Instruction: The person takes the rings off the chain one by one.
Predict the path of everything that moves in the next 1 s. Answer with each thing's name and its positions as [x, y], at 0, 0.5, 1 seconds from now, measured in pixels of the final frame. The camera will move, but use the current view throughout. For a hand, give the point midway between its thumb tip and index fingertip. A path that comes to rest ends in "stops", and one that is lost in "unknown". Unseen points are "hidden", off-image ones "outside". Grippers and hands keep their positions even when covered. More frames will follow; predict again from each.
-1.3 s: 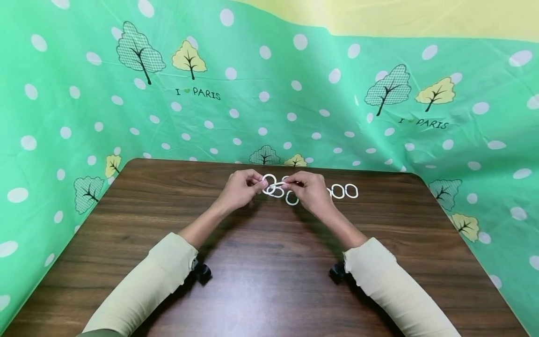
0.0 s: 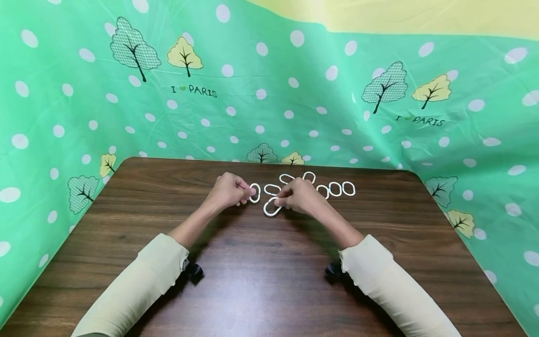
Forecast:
left hand: [260, 194] [254, 204] [254, 205]

